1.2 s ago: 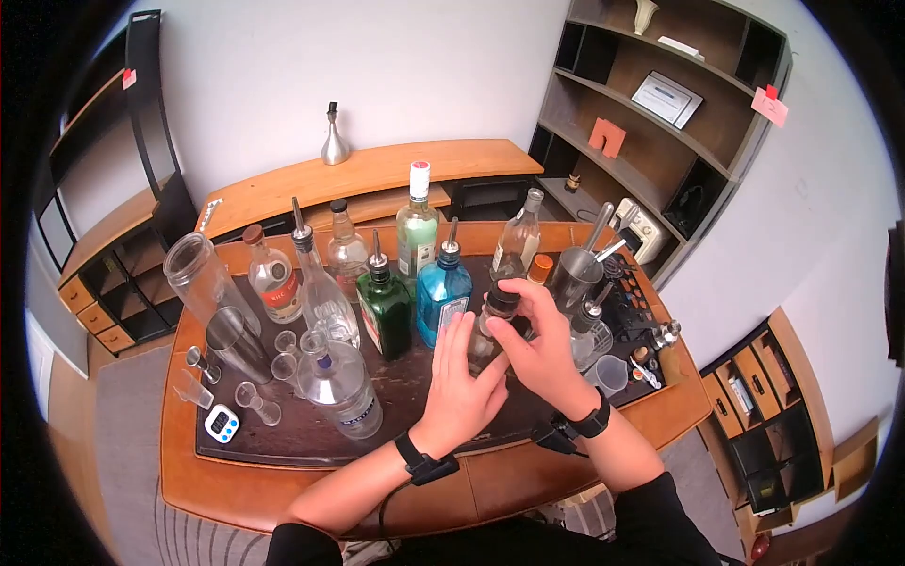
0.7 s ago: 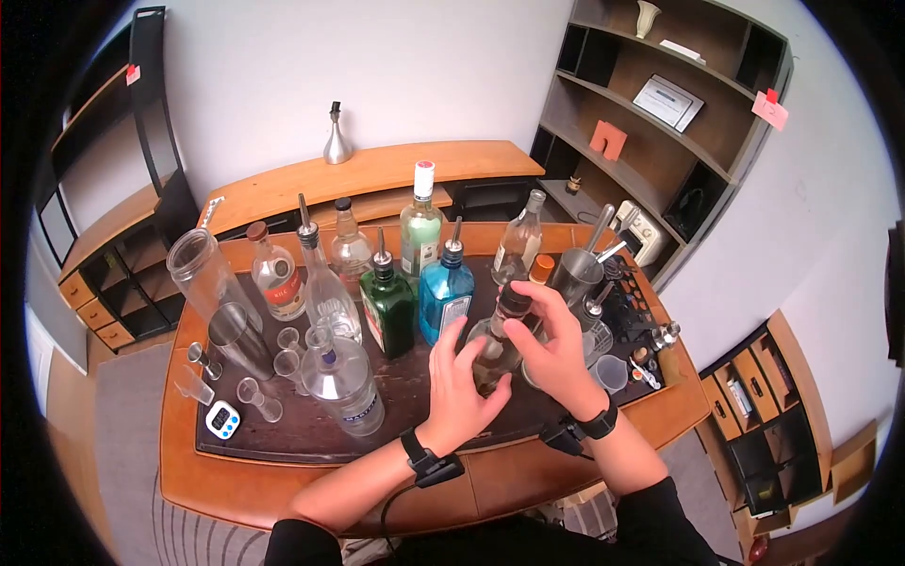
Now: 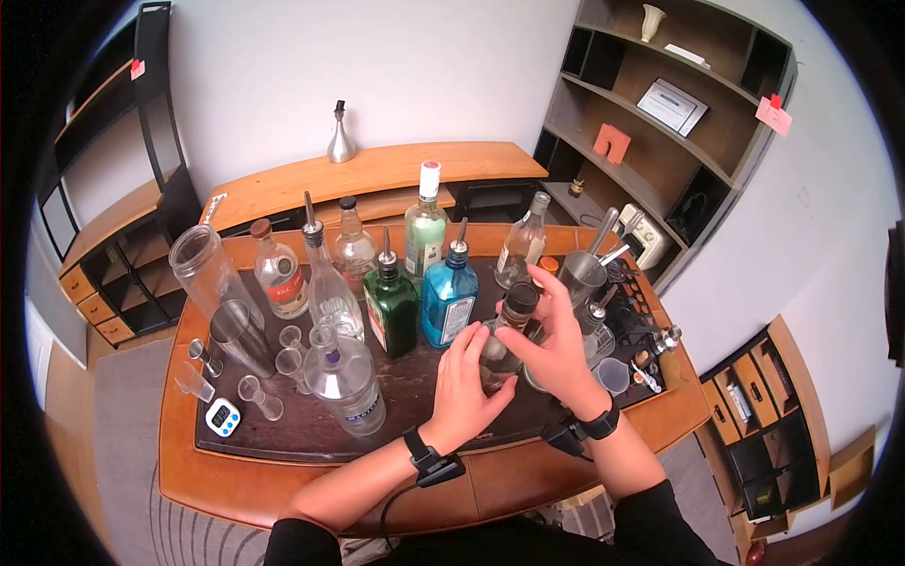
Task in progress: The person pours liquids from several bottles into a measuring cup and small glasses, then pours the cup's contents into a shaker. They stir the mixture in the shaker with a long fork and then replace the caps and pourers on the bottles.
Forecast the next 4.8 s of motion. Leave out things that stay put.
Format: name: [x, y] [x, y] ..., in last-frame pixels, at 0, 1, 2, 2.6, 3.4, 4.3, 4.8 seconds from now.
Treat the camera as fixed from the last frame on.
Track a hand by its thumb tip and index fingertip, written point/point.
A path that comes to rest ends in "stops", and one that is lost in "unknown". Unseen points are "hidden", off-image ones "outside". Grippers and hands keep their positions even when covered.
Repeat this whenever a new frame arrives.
tall clear bottle with cream label: [501, 354] [529, 161] [487, 234] stops
black screw cap: [522, 297] [570, 50] [500, 173] [508, 182] stops
black-topped cork stopper: hidden [565, 401] [565, 401] [565, 401] [562, 401] [551, 176] [541, 192]
left hand: [509, 380]/[483, 328] [534, 451]/[543, 448] [534, 446]/[542, 438] [538, 447]/[549, 440] [520, 435]/[531, 430] [514, 423]/[527, 421] [512, 416]/[524, 414]
right hand: [501, 334]/[527, 271] [539, 82]/[573, 43] [483, 199]/[499, 190] [571, 135]/[572, 96] [558, 406]/[570, 397] [548, 187]/[558, 179] [542, 200]/[548, 193]

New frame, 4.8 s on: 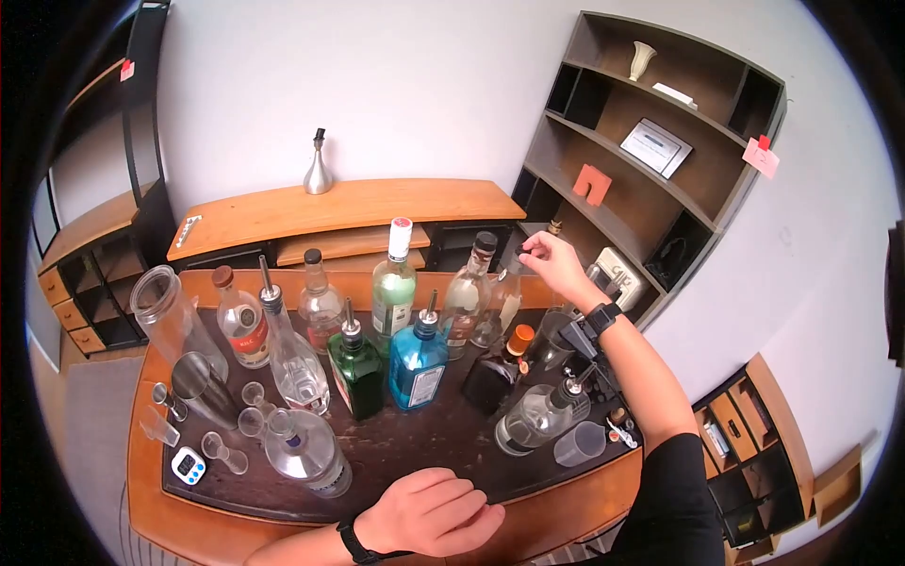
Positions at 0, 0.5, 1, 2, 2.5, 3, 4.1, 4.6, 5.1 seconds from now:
clear Martell bottle with blue label: [307, 453] [307, 453] [307, 453] [307, 453] [307, 453] [309, 457] [288, 137] [276, 238] [286, 289]
black-topped cork stopper: [520, 250] [547, 215] [275, 405] [269, 410] [274, 420] [284, 416] [327, 5] [271, 158] [274, 221]
left hand: [483, 507]/[495, 510] [486, 521]/[495, 520] outside outside outside outside outside outside outside
right hand: [521, 259]/[528, 251] [548, 221]/[551, 208] [284, 423]/[277, 395] [276, 428]/[266, 391] [287, 443]/[268, 402] [283, 451]/[262, 395] [312, 26]/[313, 31] [259, 173]/[261, 173] [264, 240]/[271, 236]

